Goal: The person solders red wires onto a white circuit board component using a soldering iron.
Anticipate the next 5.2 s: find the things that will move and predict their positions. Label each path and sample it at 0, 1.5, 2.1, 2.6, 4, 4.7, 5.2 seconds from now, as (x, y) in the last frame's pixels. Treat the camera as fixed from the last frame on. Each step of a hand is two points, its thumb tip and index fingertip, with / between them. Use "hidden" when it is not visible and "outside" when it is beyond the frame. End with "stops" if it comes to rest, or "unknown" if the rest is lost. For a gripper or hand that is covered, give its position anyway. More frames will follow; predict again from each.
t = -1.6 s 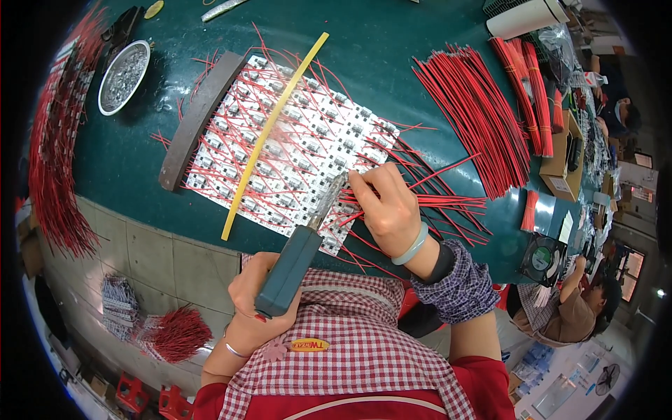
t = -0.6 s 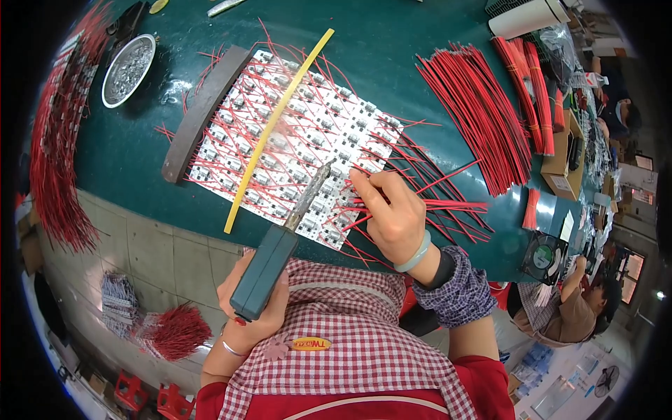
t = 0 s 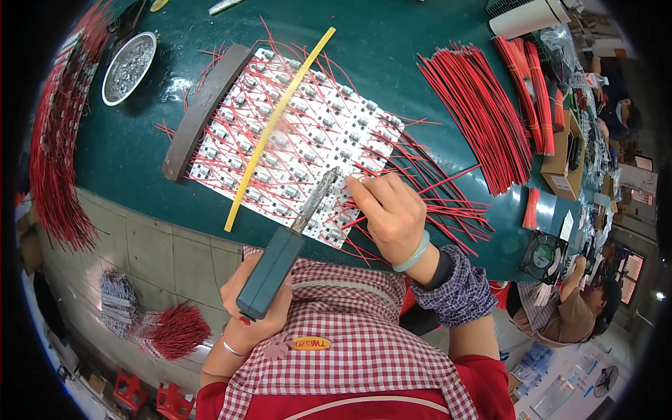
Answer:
dark green soldering gun: (279, 255) (290, 260) (296, 262) (272, 274) (283, 268) (286, 269) (279, 275)
left hand: (283, 280)/(277, 263) (286, 285)/(281, 266) (290, 287)/(282, 269) (277, 287)/(271, 277) stops
right hand: (370, 203)/(352, 177) (360, 202)/(353, 182) (362, 204)/(351, 180) (367, 202)/(353, 179) (363, 214)/(347, 196) stops

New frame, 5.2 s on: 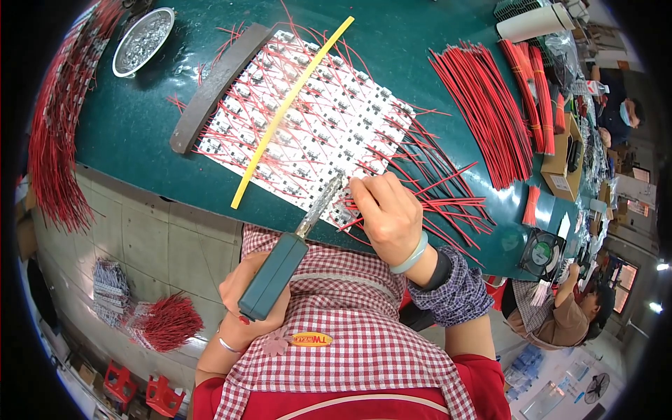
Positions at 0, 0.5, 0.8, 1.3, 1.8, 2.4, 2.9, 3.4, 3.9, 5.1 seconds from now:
dark green soldering gun: (282, 259) (290, 259) (293, 260) (124, 281) hidden (246, 256) (255, 257) (259, 256) (256, 255) (269, 262)
bunch of red wires: (425, 203) (425, 203) (423, 202) (420, 204) (458, 208) (419, 227) stops
left hand: (278, 277)/(278, 264) (283, 280)/(278, 266) (286, 282)/(278, 268) (142, 291)/(122, 278) (69, 333)/(50, 305) (263, 283)/(255, 265) (273, 283)/(266, 270) (275, 285)/(268, 269) (274, 284)/(268, 268) (277, 287)/(272, 273)
right hand: (366, 202)/(354, 181) (365, 202)/(353, 183) (361, 205)/(353, 184) (359, 205)/(352, 182) (401, 203)/(392, 173) (367, 208)/(351, 181) (365, 208)/(351, 182) (362, 212)/(348, 192) (369, 214)/(347, 190) (363, 213)/(348, 192)

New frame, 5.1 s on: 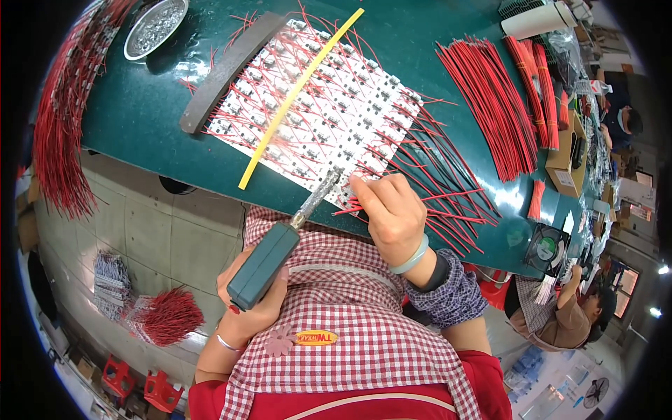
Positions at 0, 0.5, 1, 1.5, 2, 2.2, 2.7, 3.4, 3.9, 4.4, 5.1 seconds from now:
dark green soldering gun: (274, 249) (285, 250) (291, 254) (278, 259) (291, 260) (294, 261) (268, 264) (262, 261) (267, 264) (274, 265) (278, 266)
bunch of red wires: (427, 215) (427, 215) (425, 214) (425, 215) (422, 215) (422, 215) (427, 215) (420, 219) (417, 221) (411, 222) (411, 223)
left hand: (281, 274)/(276, 259) (281, 273)/(280, 261) (282, 278)/(277, 264) (277, 276)/(275, 266) (282, 278)/(277, 267) (280, 278)/(277, 268) (274, 282)/(272, 270) (271, 285)/(265, 269) (273, 284)/(268, 270) (275, 284)/(273, 272) (276, 285)/(271, 275)
right hand: (370, 200)/(356, 177) (368, 204)/(354, 181) (363, 203)/(355, 183) (367, 203)/(354, 181) (367, 202)/(351, 179) (365, 202)/(351, 180) (372, 202)/(356, 178) (365, 207)/(351, 179) (362, 212)/(348, 192) (358, 215)/(346, 196) (354, 214)/(345, 197)

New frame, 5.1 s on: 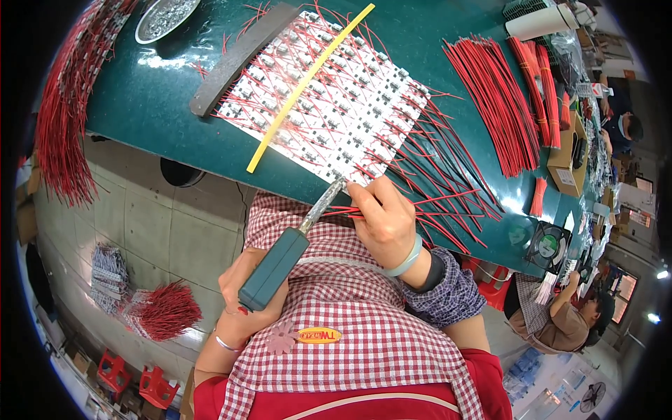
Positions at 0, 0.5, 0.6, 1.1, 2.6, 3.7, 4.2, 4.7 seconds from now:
dark green soldering gun: (284, 253) (278, 257) (279, 256) (278, 256) (114, 122) (167, 58) stops
long yellow strip: (301, 83) (301, 83) (301, 83) (301, 83) (301, 83) (325, 74) (240, 206) (257, 217)
bunch of red wires: (418, 212) (418, 213) (418, 213) (418, 212) (408, 193) hidden hidden hidden
left hand: (280, 275)/(276, 264) (275, 274)/(276, 263) (276, 274)/(276, 263) (276, 275)/(274, 264) (125, 140)/(137, 137) (261, 149)/(252, 149) (206, 284)/(215, 297) (218, 280)/(223, 293)
right hand: (361, 203)/(353, 185) (363, 203)/(353, 185) (364, 204)/(353, 185) (362, 202)/(352, 184) (417, 186)/(404, 159) (363, 127)/(354, 89) (362, 122)/(355, 84) (360, 119)/(355, 84)

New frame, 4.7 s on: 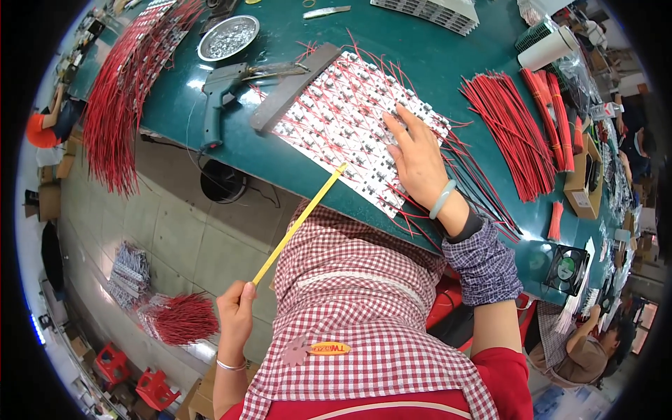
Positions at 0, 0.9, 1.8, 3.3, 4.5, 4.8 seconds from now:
long yellow strip: (296, 226) (342, 166) (352, 145) (376, 148) (390, 152) (395, 144)
left hand: (249, 283)/(251, 297) (297, 228)/(299, 227) (310, 206)/(313, 209) (343, 203)/(346, 186) (335, 225)/(356, 180) (339, 220)/(355, 181)
right hand: (391, 148)/(387, 116) (388, 152)/(389, 118) (388, 154)/(387, 120) (432, 111)/(417, 99) (447, 127)/(424, 102) (475, 122)/(469, 93)

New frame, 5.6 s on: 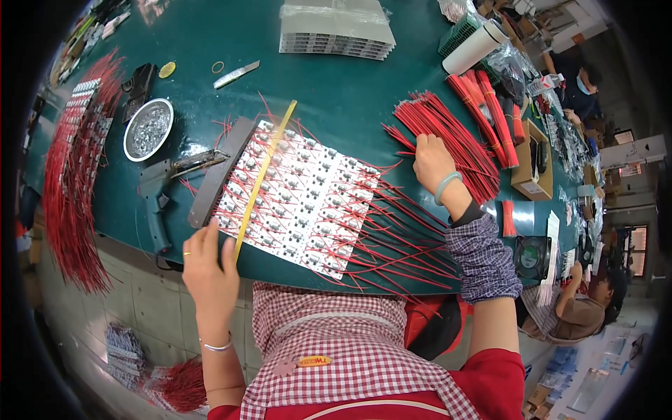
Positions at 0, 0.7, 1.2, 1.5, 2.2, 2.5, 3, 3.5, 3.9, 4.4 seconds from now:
dark green soldering gun: (159, 176) (158, 177) (130, 198) (151, 234) (279, 203) (282, 198) (294, 198) (298, 196) (299, 198) (292, 204)
bunch of red wires: (430, 157) (465, 117) (426, 175) (411, 187) (403, 188) stops
left hand: (229, 242)/(217, 219) (159, 199)/(141, 203) (137, 224)/(136, 222) (167, 269)/(172, 241) (287, 249)/(275, 238) (289, 240)/(277, 230) (293, 239)/(288, 226) (291, 238)/(287, 227) (291, 240)/(286, 229) (285, 245)/(284, 233)
right hand: (421, 157)/(421, 148) (410, 127)/(411, 121) (377, 161)/(369, 149) (371, 185)/(351, 157) (356, 186)/(348, 168) (365, 189)/(346, 164) (357, 187)/(345, 165) (358, 187)/(345, 166) unknown

